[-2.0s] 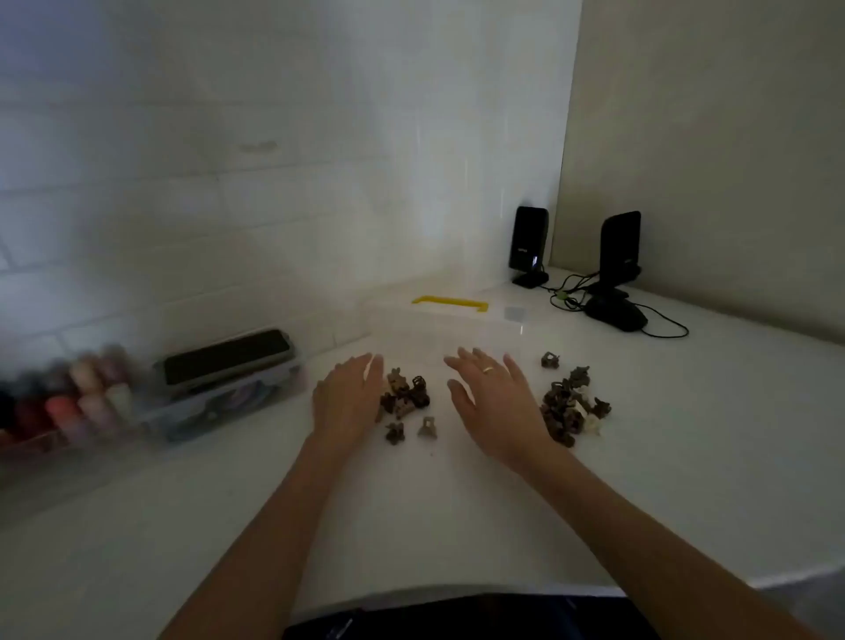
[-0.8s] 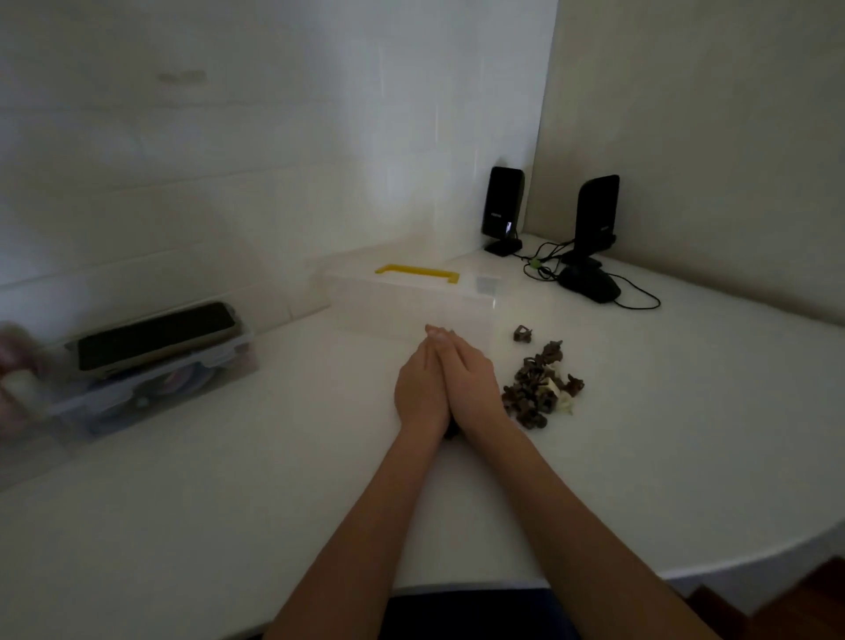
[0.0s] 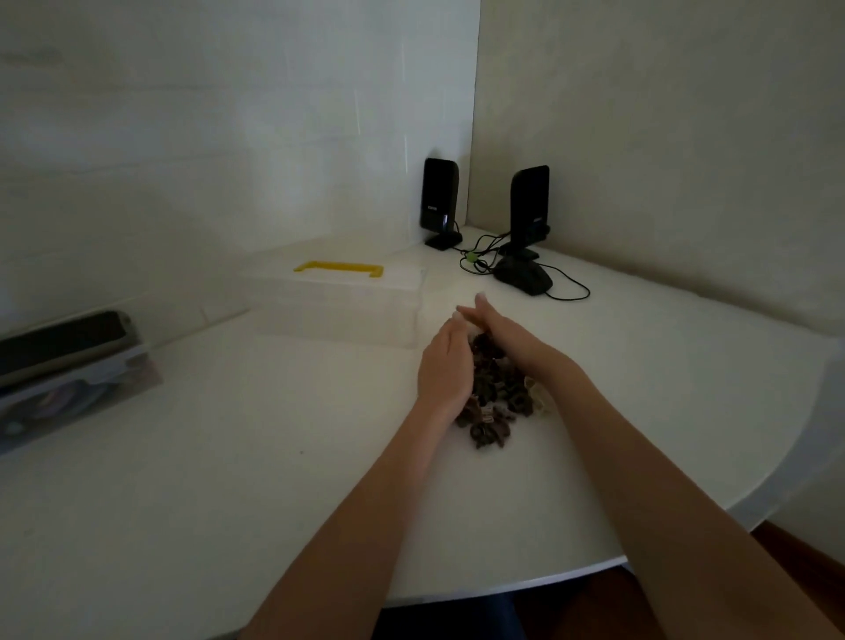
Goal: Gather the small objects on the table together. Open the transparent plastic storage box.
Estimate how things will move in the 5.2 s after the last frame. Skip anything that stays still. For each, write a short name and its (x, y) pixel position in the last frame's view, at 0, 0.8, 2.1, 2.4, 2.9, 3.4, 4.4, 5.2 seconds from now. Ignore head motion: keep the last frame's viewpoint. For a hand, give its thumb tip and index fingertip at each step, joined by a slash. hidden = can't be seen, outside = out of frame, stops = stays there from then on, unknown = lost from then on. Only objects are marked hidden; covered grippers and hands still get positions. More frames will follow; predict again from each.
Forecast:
transparent storage box with yellow handle: (335, 298) (335, 298) (334, 298) (328, 321) (323, 380) (336, 393) (341, 397) (354, 379)
pile of brown and cream hair clips: (502, 379) (487, 383) (475, 403) stops
left hand: (456, 314)/(470, 316) (457, 319)/(476, 337) (261, 278)/(254, 286) (240, 314)/(225, 315) (209, 379)/(187, 380) (179, 372)/(182, 337) (238, 382)/(256, 370) (222, 366)/(242, 347)
right hand: (473, 286)/(448, 308) (511, 343)/(496, 354) (402, 285)/(419, 266) (411, 296)/(415, 274) (422, 336)/(421, 306) (428, 271)/(457, 247) (376, 290)/(365, 293) (471, 366)/(460, 353)

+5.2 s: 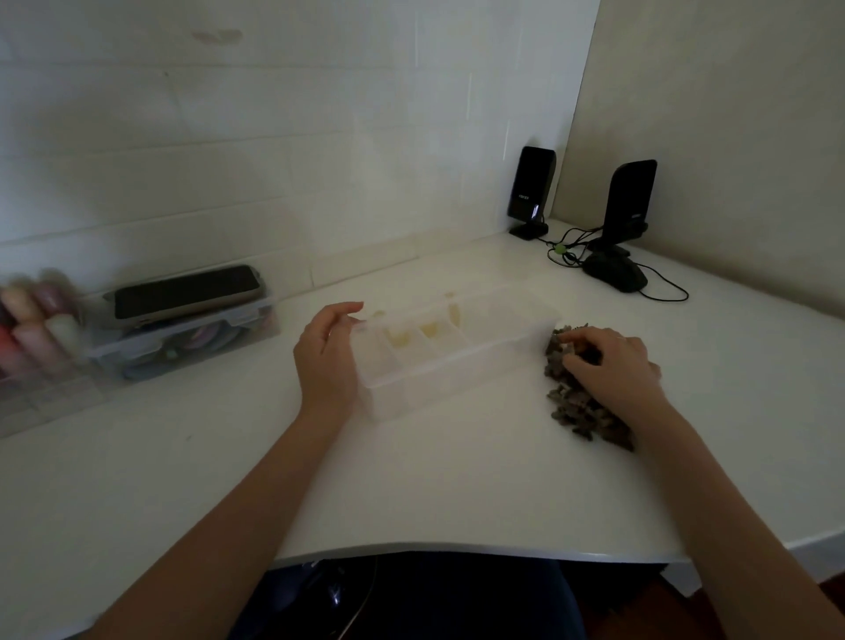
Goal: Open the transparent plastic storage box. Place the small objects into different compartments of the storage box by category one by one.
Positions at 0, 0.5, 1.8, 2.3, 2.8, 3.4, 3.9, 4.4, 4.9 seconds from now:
cream flower hair clip: hidden hidden (543, 317) (391, 373) hidden hidden hidden hidden hidden
dark brown claw clip: hidden hidden hidden hidden hidden hidden (537, 334) (409, 298) (429, 304)
left hand: (342, 323)/(363, 308) (319, 305)/(331, 325) (366, 311)/(377, 284) (366, 311)/(376, 286) (360, 312)/(368, 283) (361, 311)/(367, 284) (360, 309)/(368, 283) (365, 308)/(371, 283) (368, 309)/(372, 282)
right hand: (567, 352)/(555, 339) (560, 344)/(558, 339) (547, 320)/(539, 301) (467, 310)/(459, 289) (570, 359)/(568, 342) (578, 361)/(558, 337) (534, 345)/(541, 338) (406, 312)/(417, 302) (434, 311)/(438, 301)

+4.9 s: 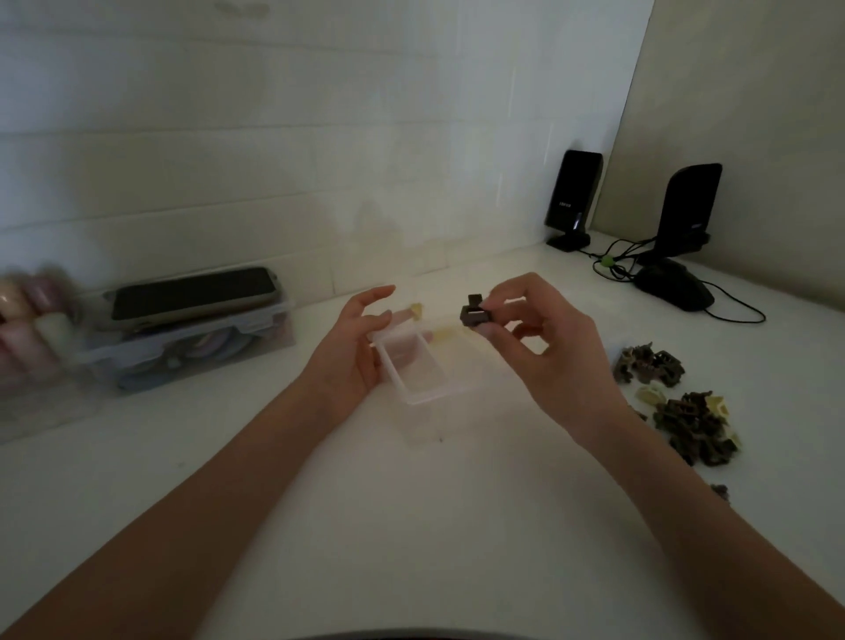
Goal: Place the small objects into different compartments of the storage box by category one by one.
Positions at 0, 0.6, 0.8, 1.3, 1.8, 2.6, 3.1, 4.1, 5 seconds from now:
dark brown claw clip: (474, 313) (443, 378) (443, 378) (443, 378) (443, 378) (443, 378) (443, 378) (443, 378) hidden
gray-brown flower hair clip: hidden hidden (618, 365) (603, 370) (574, 354) (422, 348) (415, 412) stops
brown flower hair clip: hidden (596, 400) (596, 400) (577, 387) (549, 372) (542, 390) (538, 401) (513, 339) (487, 386)
left hand: (395, 319)/(402, 288) (396, 322)/(400, 290) (389, 313)/(392, 288) (389, 317)/(388, 289) (393, 317)/(389, 288) (402, 322)/(393, 286) (401, 322)/(389, 285) (395, 326)/(387, 284) (390, 343)/(388, 279)
right hand: (479, 322)/(486, 310) (605, 291)/(595, 280) (614, 365)/(622, 369) (563, 402)/(582, 394) (560, 361)/(556, 344) (429, 358)/(426, 339) (572, 340)/(574, 364) (507, 351)/(527, 330) (536, 312)/(512, 303)

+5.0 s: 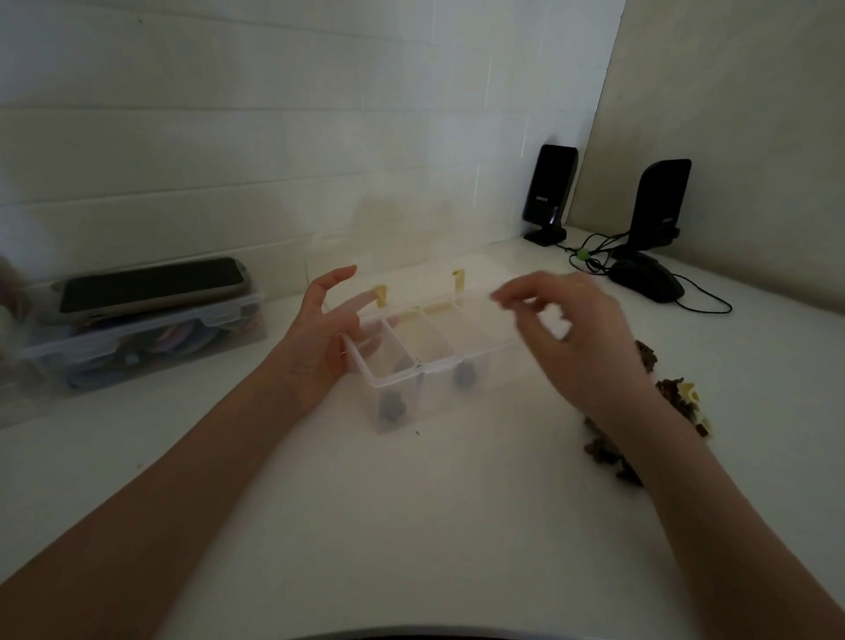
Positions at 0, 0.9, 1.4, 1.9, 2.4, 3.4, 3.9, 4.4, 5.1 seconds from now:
brown flower hair clip: (465, 376) (415, 341) (391, 324) (394, 390) (394, 390) (394, 390) hidden hidden hidden
olive-brown flower hair clip: hidden hidden hidden hidden hidden (578, 356) (428, 330) (396, 318) (378, 365)
right hand: (514, 300)/(489, 292) (427, 323)/(469, 347) (376, 336)/(384, 307) (558, 325)/(555, 340) (571, 453)/(559, 411) (579, 357)/(576, 334) (432, 337)/(436, 281) (389, 302)/(400, 279) (587, 384)/(590, 381)

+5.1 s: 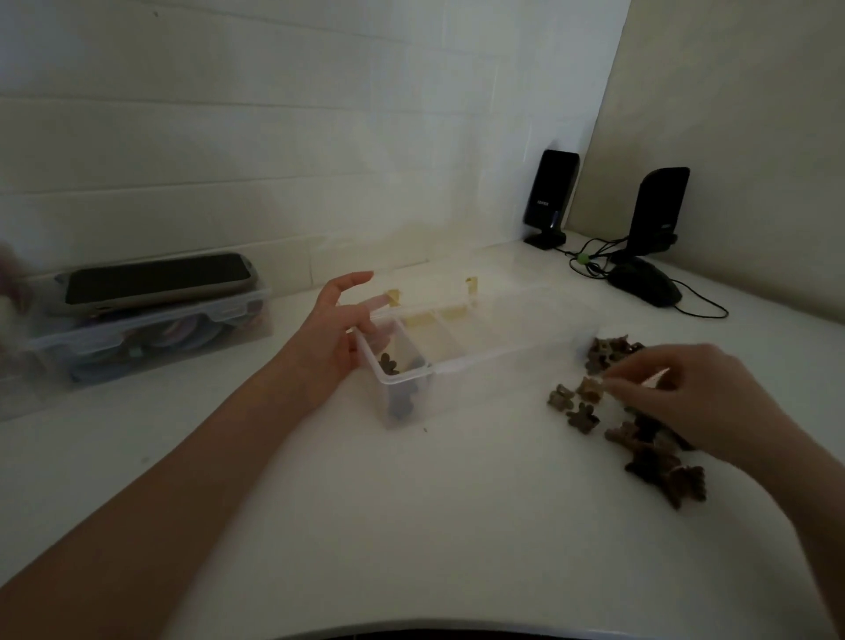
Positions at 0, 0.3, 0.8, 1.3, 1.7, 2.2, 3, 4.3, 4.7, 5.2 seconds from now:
tan flower hair clip: (590, 391) (583, 382) (543, 353) (386, 328) (391, 367) stops
dark gray flower hair clip: (584, 418) (584, 418) (584, 418) (584, 418) (584, 418) (580, 411) (485, 331) (377, 346) stops
beige flower hair clip: (561, 397) (561, 397) (561, 397) (561, 397) (561, 397) (561, 397) (561, 397) (552, 392) (541, 369) (405, 310)
right hand: (594, 383)/(596, 381) (581, 380)/(563, 365) (528, 371)/(527, 338) (387, 323)/(381, 316) (533, 298)/(528, 312) (556, 416)/(527, 381) (477, 355)/(467, 320) (549, 396)/(541, 377) (547, 371)/(545, 367) (401, 297)/(409, 295)

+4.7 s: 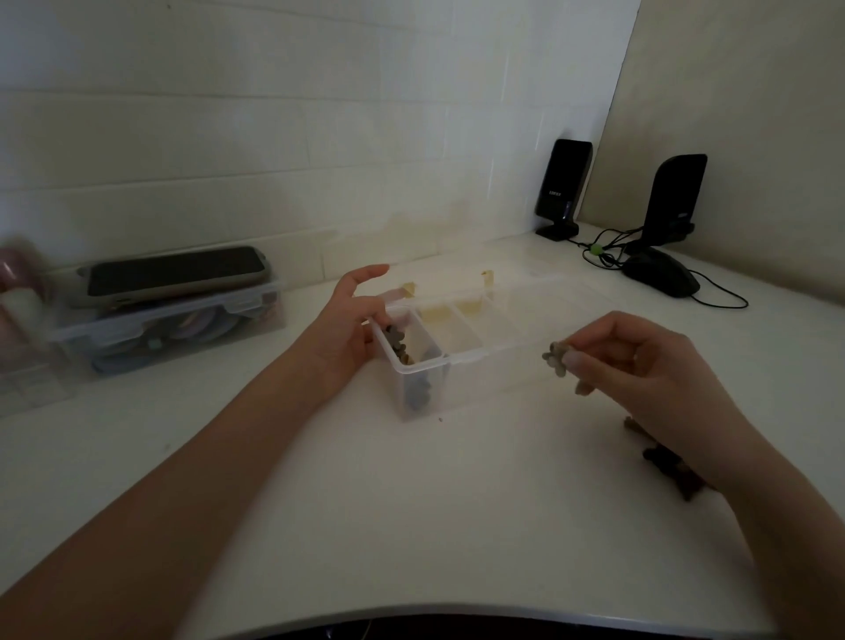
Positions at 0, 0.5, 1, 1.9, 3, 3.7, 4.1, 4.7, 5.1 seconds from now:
beige flower hair clip: (557, 358) (419, 299) (406, 345) stops
light brown claw clip: (636, 426) (636, 426) (636, 426) (617, 415) (498, 314) hidden hidden hidden hidden
dark brown flower hair clip: hidden hidden hidden (649, 402) (531, 303) (519, 288) (520, 296) (402, 348) (402, 348)
left hand: (385, 328)/(394, 276) (389, 323)/(395, 275) (387, 326)/(396, 277) (387, 326)/(396, 275) (381, 325)/(390, 251) (389, 326)/(392, 258) (387, 323)/(391, 257) (387, 320)/(398, 261) (376, 305)/(396, 267)
right hand: (563, 359)/(561, 356) (416, 285)/(424, 283) (657, 296)/(614, 326) (616, 411)/(605, 409) (504, 313)/(486, 302) (530, 304)/(507, 267) (515, 324)/(522, 265) (412, 320)/(408, 314) (651, 386)/(622, 375)

